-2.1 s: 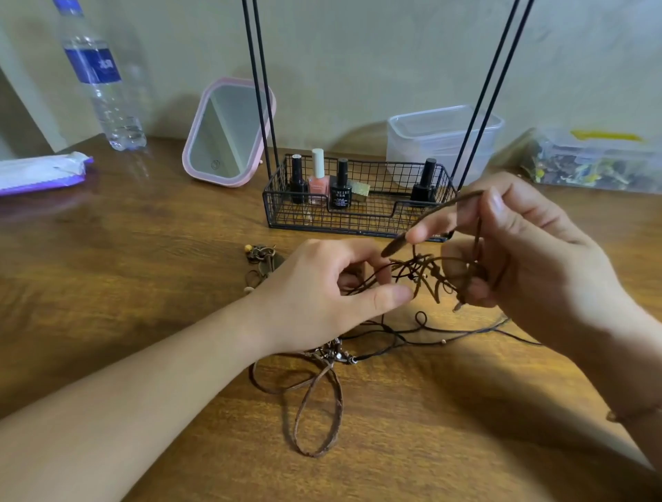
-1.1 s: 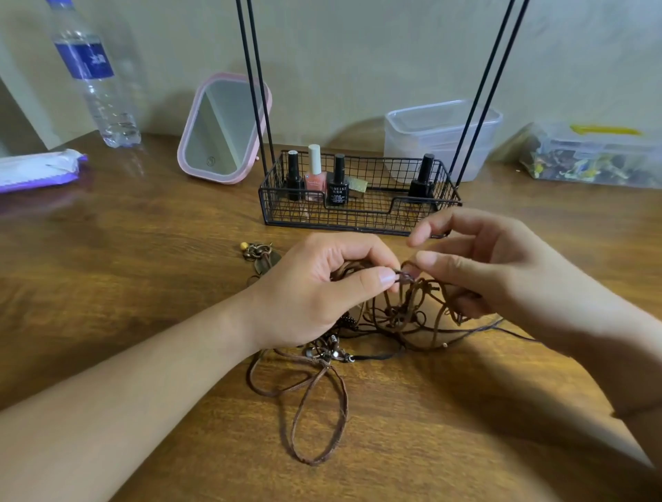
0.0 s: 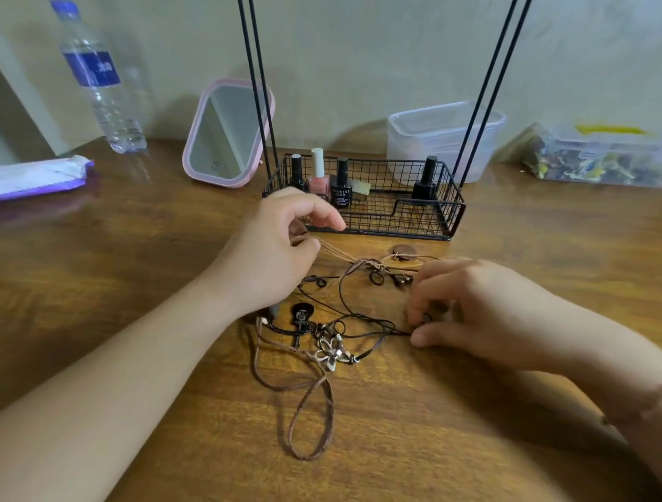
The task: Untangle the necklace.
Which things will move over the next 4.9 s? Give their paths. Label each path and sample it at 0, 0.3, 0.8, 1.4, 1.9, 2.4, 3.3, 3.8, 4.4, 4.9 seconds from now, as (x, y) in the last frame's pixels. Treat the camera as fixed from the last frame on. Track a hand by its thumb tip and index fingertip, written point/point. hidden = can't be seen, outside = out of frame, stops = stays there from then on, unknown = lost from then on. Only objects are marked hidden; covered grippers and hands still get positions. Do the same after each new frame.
tangled bunch of cord necklaces: (321, 326) (320, 325) (323, 328) (334, 329) (326, 324) (319, 325) (322, 321) (330, 318) (322, 319) (322, 319)
black cord necklace with rectangular silver pendant: (403, 332) (413, 303) (475, 236) (458, 264) (533, 311) (447, 286) (409, 303) (468, 318) (484, 331) (497, 152)
left hand: (320, 240)/(347, 226) (307, 237)/(339, 231) (358, 276)/(370, 259) (384, 285)/(382, 306) (372, 255)/(370, 277) (382, 258)/(385, 269) (347, 243)/(347, 259) (354, 324)/(337, 327) (392, 215)/(396, 245) outside
right hand: (404, 342)/(407, 327) (429, 296)/(443, 309) (505, 227)/(494, 239) (466, 258)/(477, 268) (364, 297)/(395, 310) (455, 244)/(457, 274) (419, 291)/(409, 303) (479, 240)/(457, 263) (474, 230)/(471, 246) (470, 230)/(470, 261)

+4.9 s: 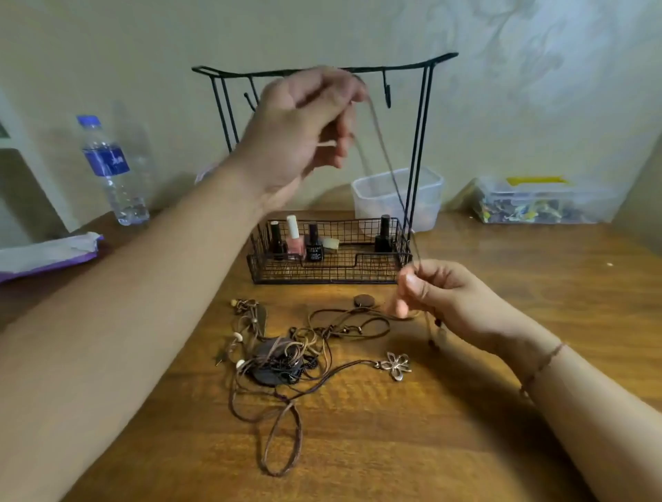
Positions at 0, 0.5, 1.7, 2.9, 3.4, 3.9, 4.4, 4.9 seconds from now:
tangled bunch of cord necklaces: (295, 357) (295, 357) (293, 360) (268, 399) (326, 364) (264, 380) (257, 380) (257, 375)
black cord necklace with rectangular silver pendant: (405, 223) (324, 258) (308, 294) stops
left hand: (347, 90)/(360, 104) (235, 253)/(241, 247) (296, 343)/(307, 320) (281, 376)/(266, 389) (352, 368)/(356, 351) (312, 324)/(316, 328) (304, 320)/(309, 326) (298, 305)/(304, 306)
right hand: (398, 278)/(403, 301) (404, 259)/(402, 273) (361, 331)/(348, 331) unknown

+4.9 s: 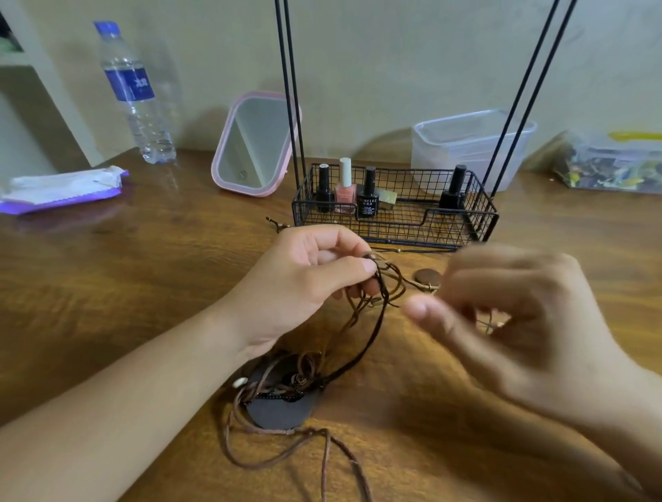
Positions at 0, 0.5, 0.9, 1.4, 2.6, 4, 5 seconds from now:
tangled bunch of cord necklaces: (326, 352) (328, 340) (381, 326) (376, 332) (387, 355) (371, 347) (368, 347)
left hand: (373, 265)/(381, 267) (365, 245)/(370, 245) (351, 230)/(358, 222) (343, 221)/(350, 208) (415, 314)/(419, 322) (383, 292)/(367, 312) (388, 291)/(385, 290)
right hand: (398, 300)/(449, 341) (385, 302)/(393, 334) (451, 278)/(454, 313) (462, 257)/(440, 277) (462, 231)/(447, 248) (423, 297)/(458, 281) (416, 311)/(467, 266)

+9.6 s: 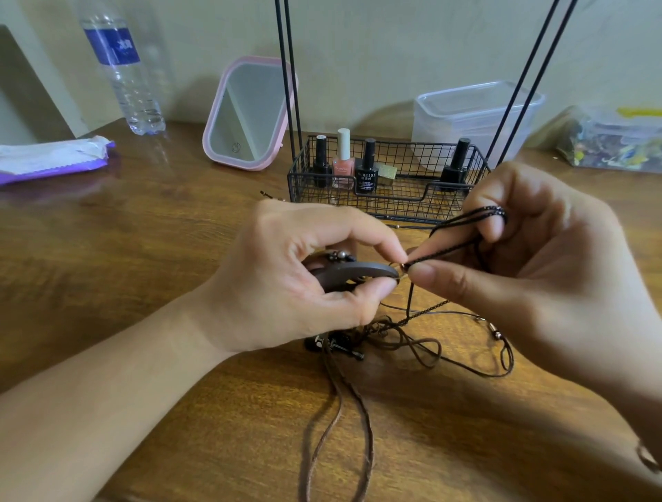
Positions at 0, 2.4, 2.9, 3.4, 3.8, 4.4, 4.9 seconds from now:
tangled bunch of cord necklaces: hidden (372, 327) (361, 314) hidden hidden hidden (366, 298)

